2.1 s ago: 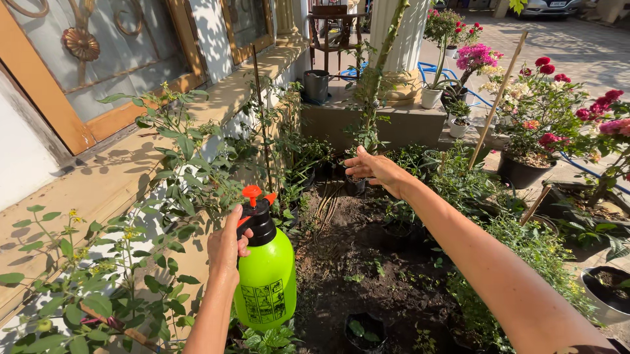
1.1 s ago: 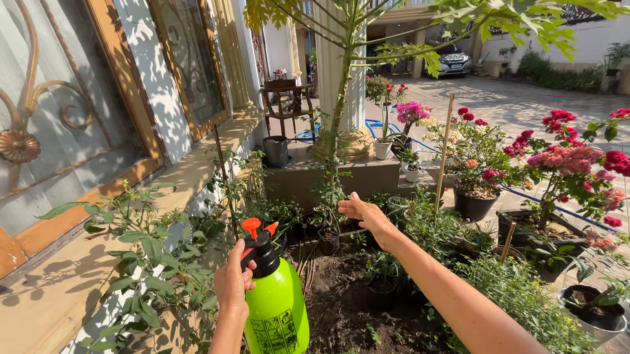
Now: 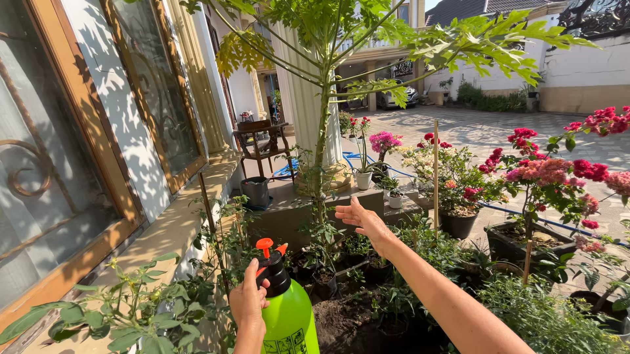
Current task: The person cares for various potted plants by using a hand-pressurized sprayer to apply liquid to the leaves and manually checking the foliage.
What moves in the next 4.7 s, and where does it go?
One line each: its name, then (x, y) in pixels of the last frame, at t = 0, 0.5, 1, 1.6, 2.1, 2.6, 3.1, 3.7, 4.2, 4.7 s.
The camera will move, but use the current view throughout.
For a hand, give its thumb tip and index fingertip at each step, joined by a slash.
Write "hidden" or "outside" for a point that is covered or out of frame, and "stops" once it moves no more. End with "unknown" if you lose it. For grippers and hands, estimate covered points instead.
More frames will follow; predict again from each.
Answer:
green pump sprayer bottle: (286, 317) (297, 282) (295, 254) (295, 246) (290, 232) (285, 227) (286, 224) (292, 206) (296, 198) (297, 197)
left hand: (254, 263)/(267, 281) (275, 257)/(283, 280) (276, 234)/(285, 249) (277, 225)/(284, 238) (277, 214)/(283, 224) (274, 210)/(280, 220) (276, 210)/(280, 218) (283, 193)/(287, 202) (288, 187)/(292, 194) (290, 186)/(293, 192)
right hand: (355, 199)/(338, 209) (344, 202)/(333, 212) (335, 194)/(327, 204) (337, 183)/(330, 192) (333, 173)/(327, 182) (328, 172)/(323, 181) (323, 177)/(318, 185) (325, 171)/(321, 177) (323, 188)/(323, 187) (321, 191)/(322, 186)

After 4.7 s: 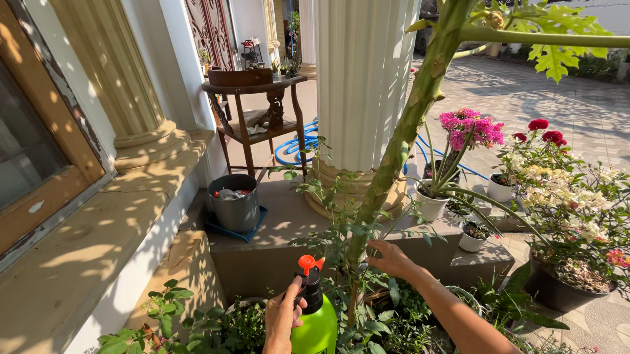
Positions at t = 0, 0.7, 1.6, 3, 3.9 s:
green pump sprayer bottle: (314, 320) (315, 330) (302, 329) (309, 345) outside
left hand: (298, 280)/(304, 290) (300, 291)/(303, 318) (281, 292)/(287, 319) (289, 309)/(293, 340) (255, 349)/outside
right hand: (368, 261)/(370, 241) (362, 274)/(359, 263) (371, 219)/(366, 218) (342, 287)/(341, 266) (298, 293)/(295, 275)

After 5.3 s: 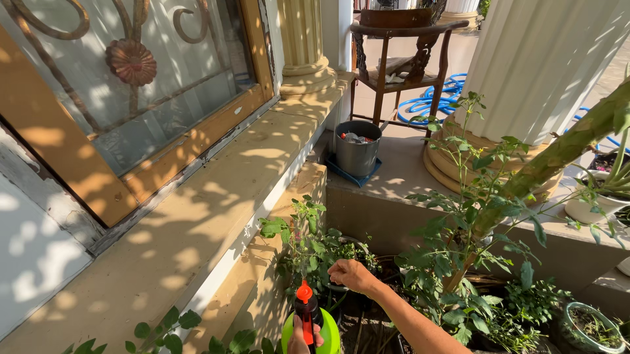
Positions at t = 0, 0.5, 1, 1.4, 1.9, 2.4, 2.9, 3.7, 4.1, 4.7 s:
green pump sprayer bottle: (313, 331) (330, 344) outside (369, 353) (380, 341) (382, 344) (372, 345) (370, 341) (372, 340) (374, 337)
left hand: (292, 313)/(314, 318) (332, 329)/(344, 325) outside/(367, 352) (348, 334)/(345, 338) (358, 306)/(355, 302) (366, 304)/(366, 305) (360, 322)/(359, 317) (352, 327)/(351, 320) (360, 317)/(356, 307) (360, 306)/(357, 298)
right hand: (332, 275)/(332, 274) (328, 326)/(350, 330) (358, 337)/(369, 338) (372, 339)/(381, 338) (379, 331)/(390, 332) (378, 325)/(387, 326) (371, 323)/(380, 324) (371, 319)/(378, 320) (371, 318)/(379, 319) (378, 316)/(384, 315)

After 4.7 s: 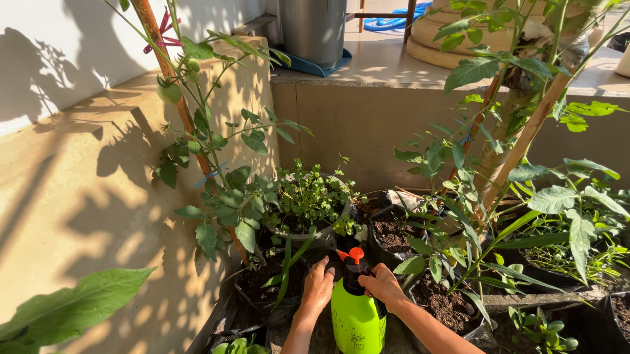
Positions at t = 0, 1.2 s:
green pump sprayer bottle: (357, 312) (356, 276)
left hand: (332, 268)/(327, 258) (328, 240)/(313, 221)
right hand: (360, 279)/(369, 276) (351, 253)/(371, 244)

